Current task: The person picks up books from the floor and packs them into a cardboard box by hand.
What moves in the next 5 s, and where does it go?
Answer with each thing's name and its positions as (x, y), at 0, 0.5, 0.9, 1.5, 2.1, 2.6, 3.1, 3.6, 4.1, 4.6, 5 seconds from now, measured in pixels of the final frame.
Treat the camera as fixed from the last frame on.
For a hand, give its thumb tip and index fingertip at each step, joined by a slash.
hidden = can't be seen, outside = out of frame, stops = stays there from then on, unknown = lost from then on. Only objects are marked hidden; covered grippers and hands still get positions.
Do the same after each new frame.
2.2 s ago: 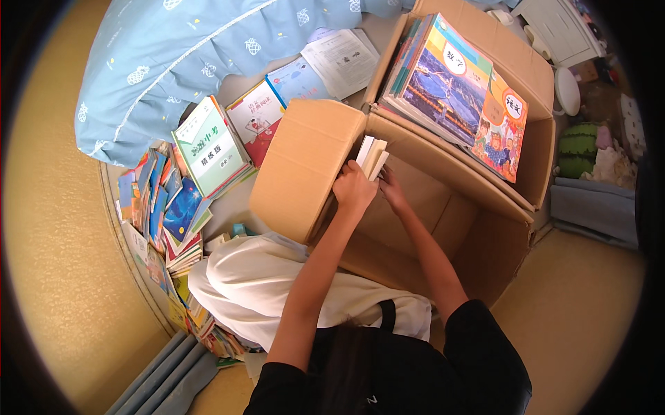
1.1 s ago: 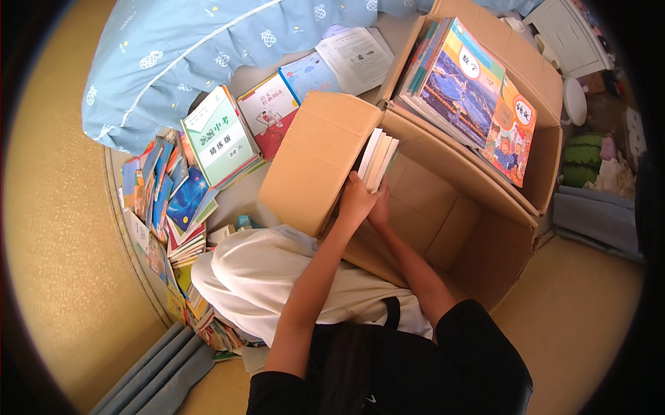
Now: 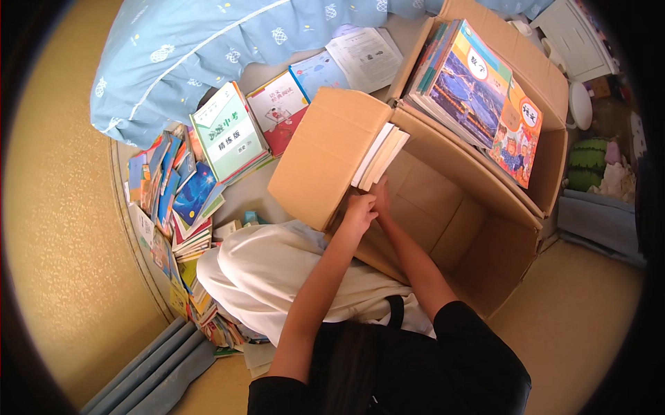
small stack of paperback books: (380, 158) (370, 157) (376, 156) (376, 155) (374, 155) (378, 153) (374, 151) (370, 155) (372, 166) (370, 173) (371, 167)
green-covered paperback: (391, 159) (383, 161) (385, 159) (385, 156) (382, 153) (386, 152) (381, 149) (379, 157) (383, 174) stops
left hand: (372, 194)/(371, 192) (355, 198)/(354, 181) (359, 196)/(358, 181) (359, 193)/(356, 176) (336, 176)/(352, 171) (345, 171)/(362, 169) (338, 174)/(355, 168) (334, 186)/(353, 187) (336, 207)/(348, 205) (329, 217)/(345, 212) (280, 280)/(299, 265)
right hand: (363, 184)/(384, 171) (369, 178)/(375, 170) (382, 160)/(384, 156) (386, 153)/(382, 150) (383, 149)/(376, 150) (387, 143)/(386, 143) (373, 136)/(390, 133) (367, 144)/(385, 137) (385, 166)/(396, 164) (382, 183)/(394, 168) (369, 190)/(390, 171)

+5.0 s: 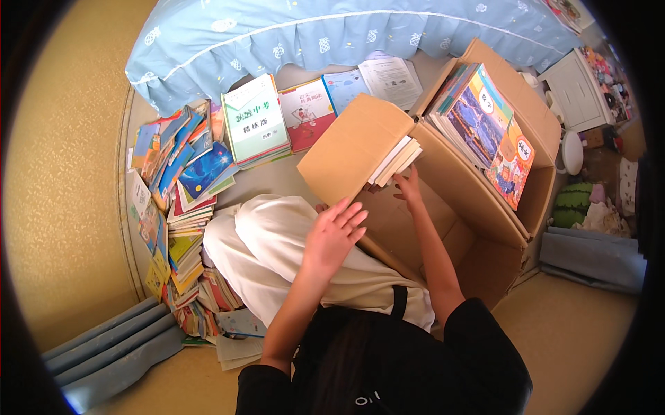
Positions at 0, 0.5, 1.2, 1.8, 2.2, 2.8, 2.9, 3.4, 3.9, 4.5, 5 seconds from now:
left hand: (331, 210)/(348, 201) (270, 242)/(281, 231) (273, 247)/(281, 238) (260, 253)/(267, 244) (202, 287)/(207, 279) (154, 283)/(159, 273) (155, 263)/(159, 253) (167, 199)/(167, 197) (171, 190)/(169, 191) (173, 183)/(175, 183) (172, 198)/(175, 200)
right hand: (395, 174)/(412, 164) (413, 182)/(421, 180) (392, 173)/(407, 163) (400, 176)/(409, 168) (373, 196)/(368, 186) (157, 225)/(162, 224) (156, 214)/(161, 216) (176, 179)/(183, 179) (188, 166)/(200, 170) (187, 168)/(193, 173) (187, 179)/(188, 179)

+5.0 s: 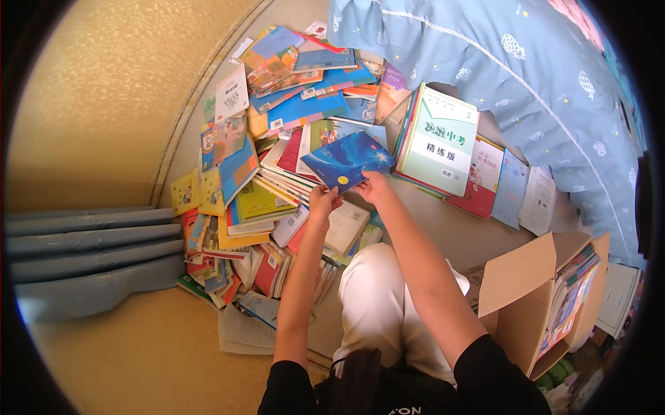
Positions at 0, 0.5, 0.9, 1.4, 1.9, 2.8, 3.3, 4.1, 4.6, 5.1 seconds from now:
glossy blue book: (348, 161) (349, 171) (392, 211) (460, 308) (495, 319) (513, 371) (515, 353) (509, 304) (512, 295) (513, 292)
left hand: (337, 187)/(334, 188) (349, 248)/(341, 248) (334, 346)/(339, 325) outside/(460, 393) (490, 409)/(501, 392) (518, 395)/(532, 397) (510, 380)/(530, 366) (521, 330)/(524, 318) (523, 331)/(528, 323) (525, 334)/(527, 321)
right hand: (362, 171)/(358, 169) (378, 203)/(377, 191) (467, 333)/(465, 303) (506, 388)/(507, 373) (524, 394)/(539, 383) (547, 402)/(544, 392) (534, 379)/(533, 373) (526, 319)/(523, 318) (534, 312)/(528, 307) (536, 307)/(529, 302)

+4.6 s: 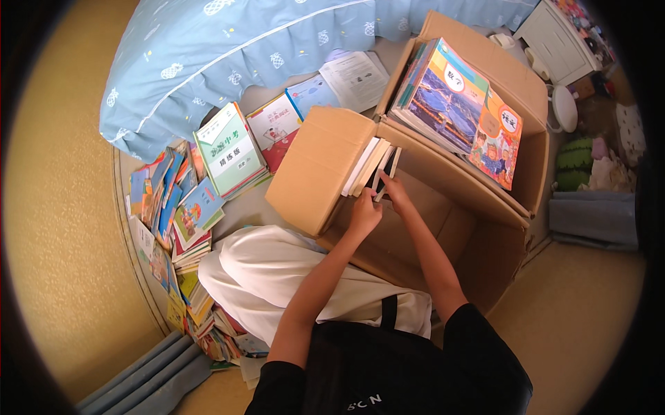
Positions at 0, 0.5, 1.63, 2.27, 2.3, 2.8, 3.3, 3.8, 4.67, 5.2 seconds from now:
glossy blue book: (391, 171) (384, 168) (382, 176) (390, 175) (395, 176) (384, 169) (381, 167) (382, 174) (376, 175) (373, 181)
green-covered paperback: (381, 167) (373, 170) (368, 181) (377, 177) (382, 177) (371, 170) (368, 169) (368, 174) stops
left hand: (380, 204)/(373, 193) (378, 206)/(366, 193) (367, 213)/(364, 212) (367, 219)/(362, 202) (372, 219)/(368, 200) (368, 213)/(366, 198) (368, 210)/(366, 194) (370, 211)/(367, 199) (365, 214)/(363, 199) (366, 217)/(357, 195)
right hand: (381, 173)/(379, 173) (372, 169)/(373, 169) (373, 178)/(385, 174) (373, 179)/(382, 178) (380, 180)/(389, 178) (368, 176)/(381, 175) (366, 175)/(379, 171) (375, 177)/(384, 169) (368, 173)/(386, 164) (366, 178)/(385, 168)

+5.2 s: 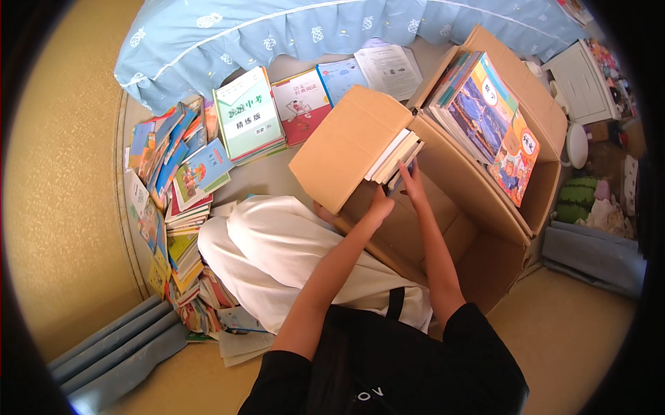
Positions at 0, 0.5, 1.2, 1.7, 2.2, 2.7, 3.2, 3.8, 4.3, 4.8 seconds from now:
glossy blue book: (404, 168) (406, 167) (404, 167) (404, 171) (396, 182) (404, 173) (410, 163) stops
left hand: (390, 201)/(383, 179) (388, 204)/(387, 185) (383, 203)/(378, 188) (388, 214)/(386, 205) (319, 221)/(330, 210) (388, 211)/(385, 197) (385, 204)/(381, 180) (388, 206)/(387, 186) (390, 204)/(389, 186) (381, 197)/(381, 178)
right hand: (401, 163)/(416, 158) (402, 166)/(413, 163) (381, 169)/(402, 161) (379, 176)/(400, 167) (387, 183)/(397, 178) (394, 177)/(398, 171) (396, 169)/(406, 166) (395, 171)/(413, 166) stops

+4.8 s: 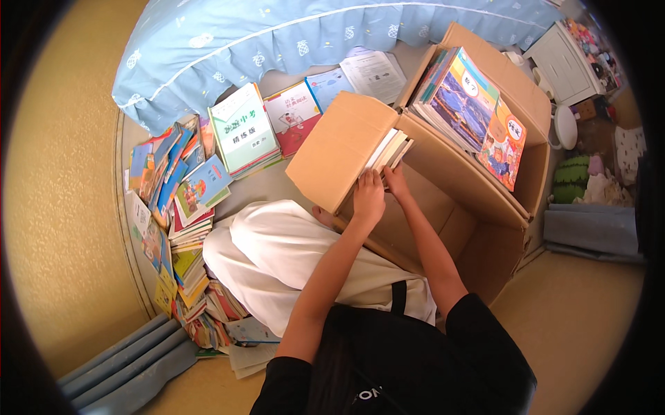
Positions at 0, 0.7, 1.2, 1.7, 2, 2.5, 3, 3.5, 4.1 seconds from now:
small stack of paperback books: (387, 153) (391, 153) (399, 157) (409, 162) (395, 160) (413, 165) (415, 160) (405, 153) (398, 153)
glossy blue book: (401, 155) (405, 158) (409, 158) (420, 162) (408, 160) (422, 167) (423, 161) (415, 155) (412, 153)
white and pink paperback: (380, 149) (377, 150) (375, 152) (387, 166) (365, 178) (402, 166) (406, 155) (395, 150) (391, 153)
left hand: (376, 188)/(374, 171) (380, 176)/(375, 173) (387, 174)/(380, 164) (386, 211)/(380, 192) (360, 244)/(355, 210) (394, 221)/(389, 194) (403, 177)/(394, 171) (390, 168)/(381, 161) (381, 167)/(375, 161)
right hand: (385, 167)/(400, 158) (388, 164)/(395, 163) (393, 164)/(397, 165) (398, 165)/(411, 162) (381, 159)/(421, 159) (399, 172)/(425, 164) (401, 170)/(424, 158) (391, 162)/(417, 154) (390, 158)/(413, 151)

